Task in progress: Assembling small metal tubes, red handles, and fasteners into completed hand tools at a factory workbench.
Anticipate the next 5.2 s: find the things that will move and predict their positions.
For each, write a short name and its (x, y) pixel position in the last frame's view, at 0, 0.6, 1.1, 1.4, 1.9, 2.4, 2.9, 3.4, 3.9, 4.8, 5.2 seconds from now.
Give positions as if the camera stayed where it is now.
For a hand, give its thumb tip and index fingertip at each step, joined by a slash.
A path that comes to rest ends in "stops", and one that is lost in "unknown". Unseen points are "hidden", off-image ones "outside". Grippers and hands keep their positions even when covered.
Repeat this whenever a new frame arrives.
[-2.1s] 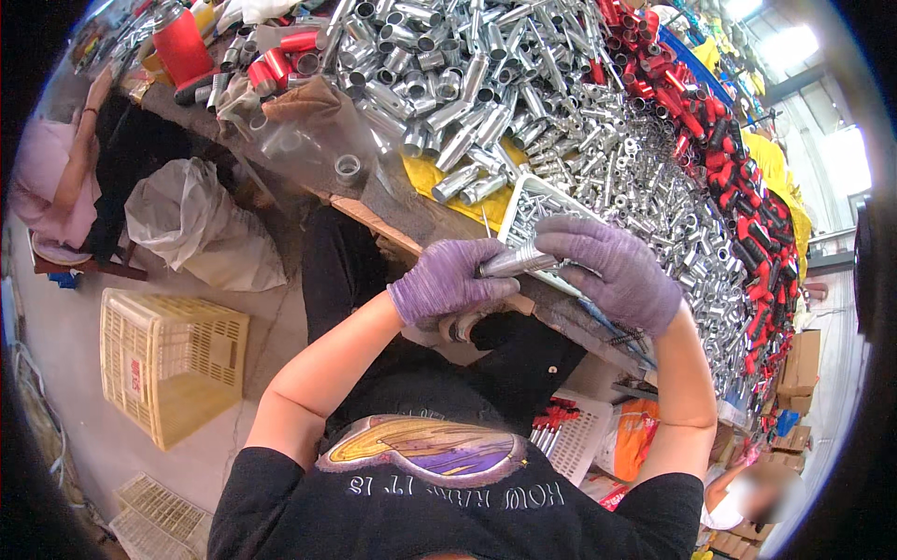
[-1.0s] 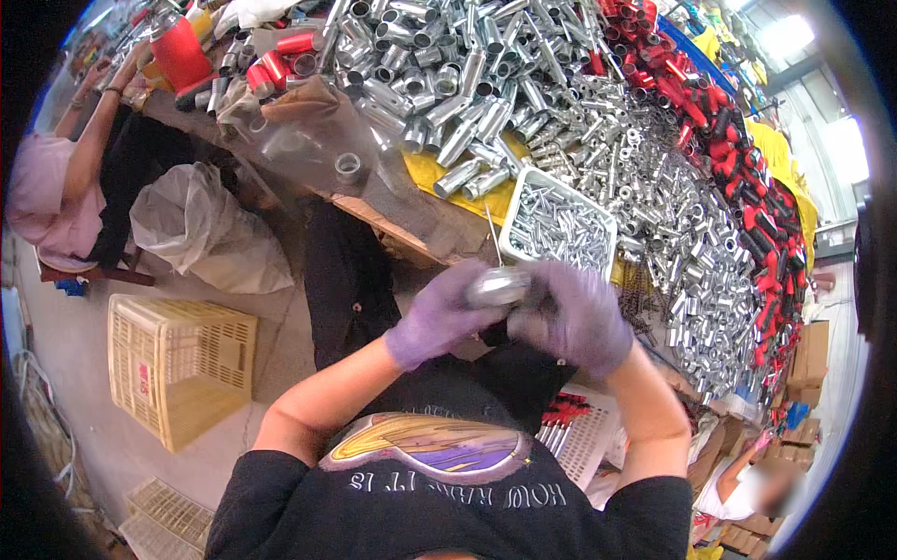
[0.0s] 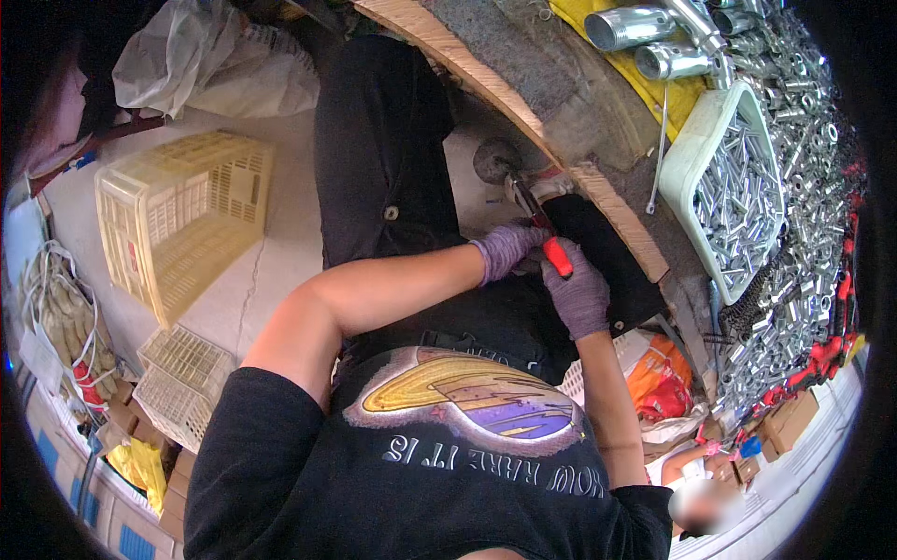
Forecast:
red-handled tool with steel barrel: (548, 241) hidden hidden hidden hidden hidden hidden hidden hidden (518, 221) (539, 402)
left hand: (548, 235)/(552, 240) (564, 209)/(558, 186) (564, 281)/(588, 258) (555, 241)/(568, 230) (583, 224)/(600, 210) (581, 241)/(598, 227) (585, 243)/(604, 228) (568, 253)/(588, 236) (535, 246)/(549, 237) (475, 93)/(491, 69) (483, 499)/(405, 457)

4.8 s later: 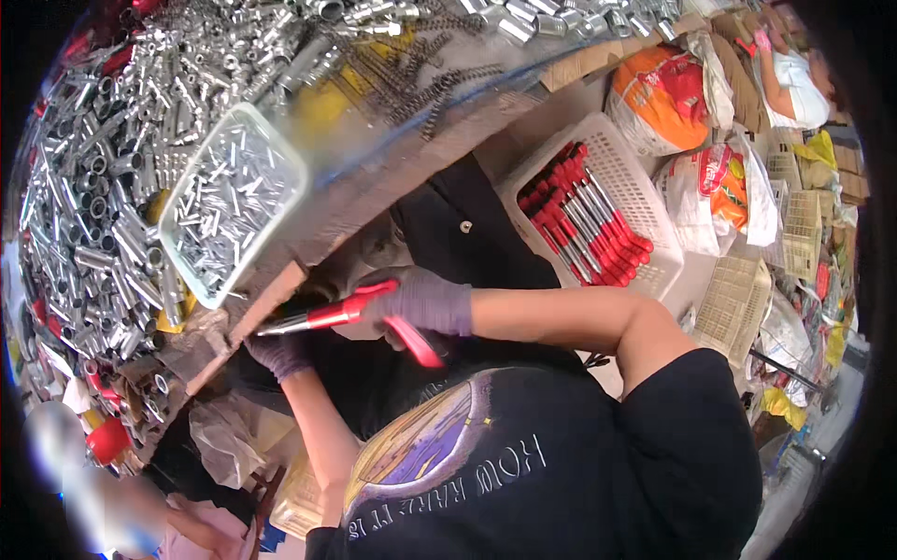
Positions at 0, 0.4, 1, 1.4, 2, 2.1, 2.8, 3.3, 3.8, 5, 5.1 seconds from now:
red-handled tool with steel barrel: (343, 312) (431, 385) (667, 216) (592, 221) hidden hidden hidden hidden hidden hidden hidden
red metal sleeve: hidden hidden hidden hidden hidden hidden (224, 130) (105, 219) stops
angled steel tube: hidden hidden hidden hidden hidden hidden hidden hidden (221, 321) (283, 309) (288, 303)
left hand: (270, 310)/(257, 293) (243, 500)/(257, 501) (297, 329)/(288, 280) (323, 350)/(309, 318) (346, 321)/(329, 306) (340, 327)/(333, 307) (319, 331)/(317, 297) (220, 375)/(209, 344) (259, 314)/(271, 292) (159, 288)/(118, 267) (123, 221)/(109, 205)
right hand: (363, 316)/(358, 313) (470, 353)/(439, 370) (698, 250)/(680, 209) (572, 193)/(575, 197) (533, 165)/(532, 154) (536, 169)/(536, 156) (307, 50)/(291, 39) (116, 124)/(110, 111) (189, 311)/(177, 336) (272, 320)/(276, 319) (285, 321)/(285, 311)

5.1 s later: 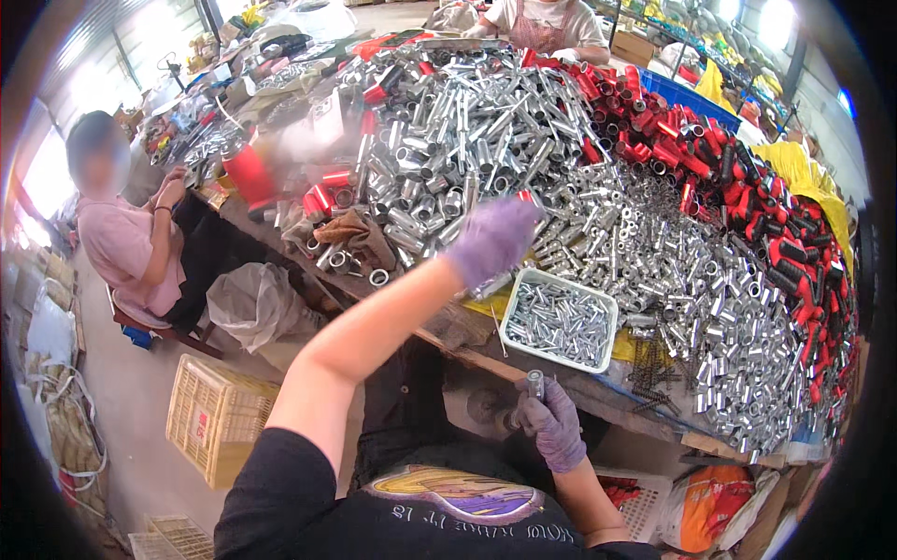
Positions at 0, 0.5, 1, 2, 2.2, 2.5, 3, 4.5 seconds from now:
angled steel tube: (535, 391) (556, 409) (541, 383) (516, 415) (520, 378) (486, 362) (488, 357) (477, 294)
left hand: (527, 236)/(532, 217) (535, 201)/(537, 193) (540, 399)/(552, 367) (496, 435)/(513, 394) (508, 411)/(515, 380) (488, 390)/(485, 367) (484, 376)/(490, 364) (455, 310)/(466, 301)
right hand: (530, 395)/(520, 388) (547, 418)/(547, 409) (583, 389)/(580, 369) (543, 420)/(569, 416) (591, 329)/(602, 332) (654, 246)/(674, 232) (670, 255)/(660, 249) (642, 185)/(634, 176)

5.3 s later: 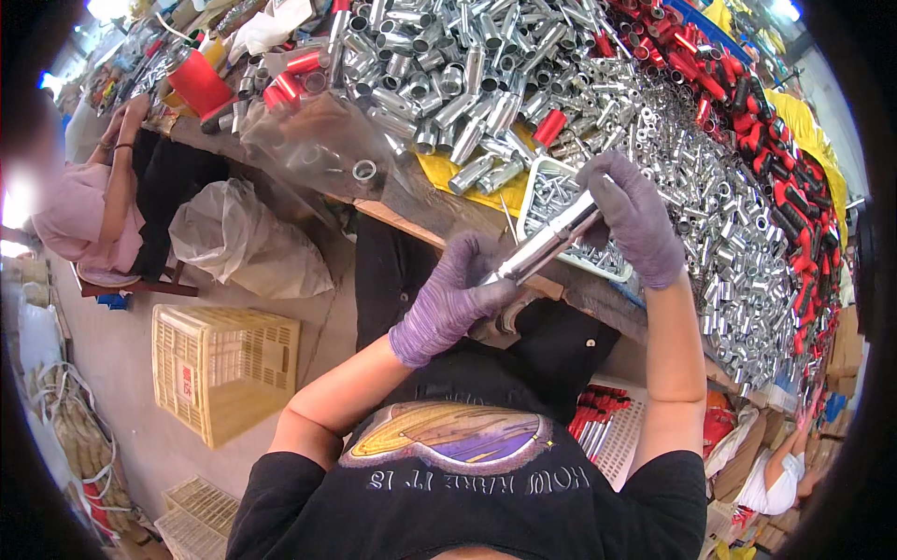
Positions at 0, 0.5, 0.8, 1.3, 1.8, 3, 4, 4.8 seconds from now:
red metal sleeve: (549, 127) (549, 127) (549, 127) (549, 127) (549, 127) (588, 150) (564, 217) (542, 186)
angled steel tube: (521, 260) (530, 286) (528, 288) (512, 257) (512, 263) (489, 263) hidden hidden
straight steel inner tube: (577, 214) (551, 256) hidden hidden hidden hidden hidden hidden
left hand: (514, 285)/(507, 247) (536, 301)/(542, 267) (525, 316)/(536, 292) (505, 290)/(518, 270) (517, 295)/(518, 267) (476, 280)/(490, 273) (551, 249)/(545, 194) (524, 223)/(520, 183)
right hand: (589, 187)/(577, 170) (553, 217)/(548, 224) (551, 227)/(551, 224) (565, 185)/(565, 175) (530, 288)/(534, 270) (609, 151)/(598, 127) (678, 231)/(687, 229) (714, 198)/(714, 195)

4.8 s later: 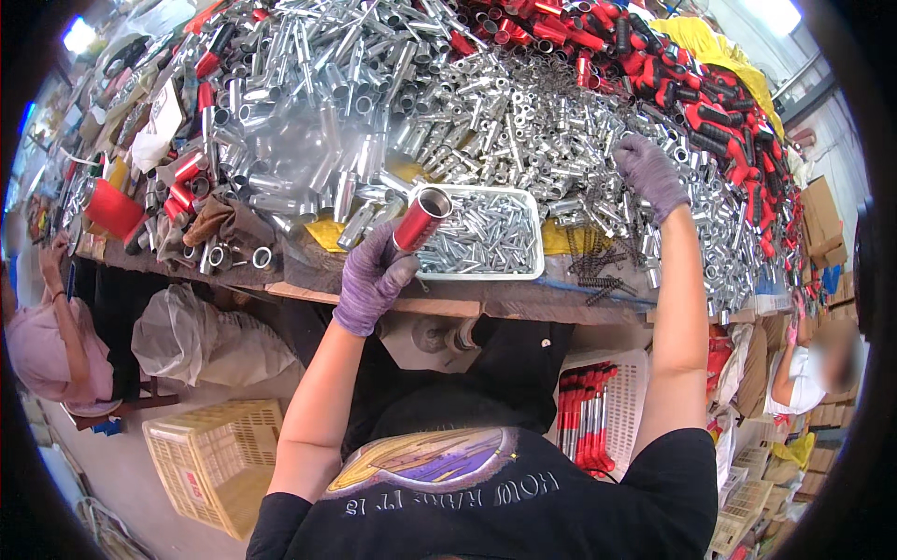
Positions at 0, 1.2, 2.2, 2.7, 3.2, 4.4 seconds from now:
red metal sleeve: (421, 221) (428, 221) (392, 256) (370, 255) (394, 236) (437, 246)
red and black pistol grip: hidden hidden hidden (589, 46) (585, 109) (493, 224)
dark coil spring: hidden (569, 98) (404, 228) (368, 251) (409, 203) hidden
left hand: (416, 262)/(404, 223) (420, 263)/(411, 221) (407, 273)/(393, 241) (400, 274)/(372, 269) (409, 262)/(390, 230) (436, 280)/(428, 238)
right hand: (617, 155)/(618, 152) (580, 102)/(573, 99) (610, 98)/(611, 97) (599, 51)/(594, 38) (588, 95)/(600, 74) (520, 250)/(482, 211)

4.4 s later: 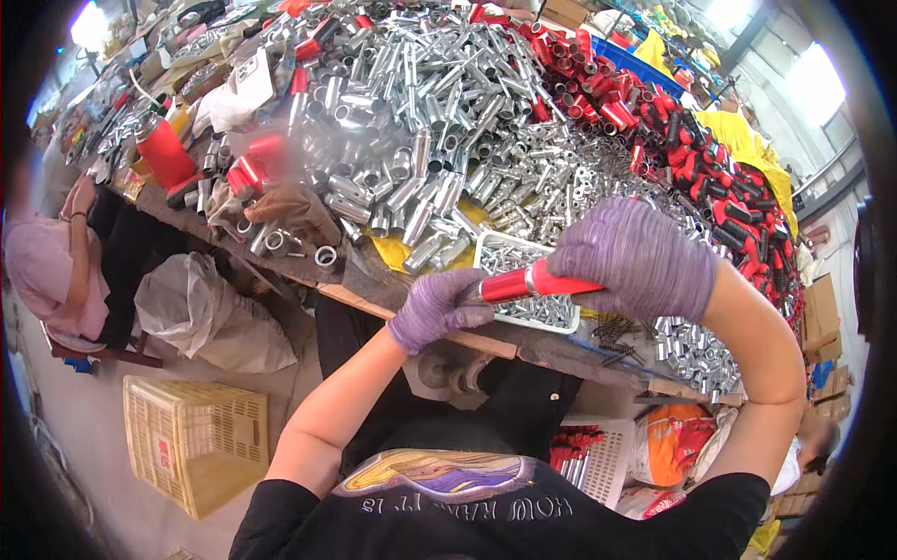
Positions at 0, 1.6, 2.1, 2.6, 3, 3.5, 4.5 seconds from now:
red metal sleeve: (506, 286) (500, 331) (498, 343) (476, 298) hidden hidden hidden
angled steel tube: (471, 295) (456, 320) (461, 328) (431, 217) (516, 326) stops
red and black pistol grip: (568, 277) (571, 354) (571, 373) (519, 366) hidden hidden hidden
left hand: (486, 316)/(485, 277) (447, 335)/(462, 312) (462, 333)/(470, 317) (438, 255)/(423, 213) (503, 353)/(502, 326) (514, 358)/(512, 318) (512, 346)/(514, 324)
right hand: (583, 302)/(563, 265) (567, 376)/(552, 381) (567, 386)/(547, 392) (543, 379)/(531, 346) (604, 248)/(599, 239) (571, 315)/(564, 300) (596, 305)/(594, 277)

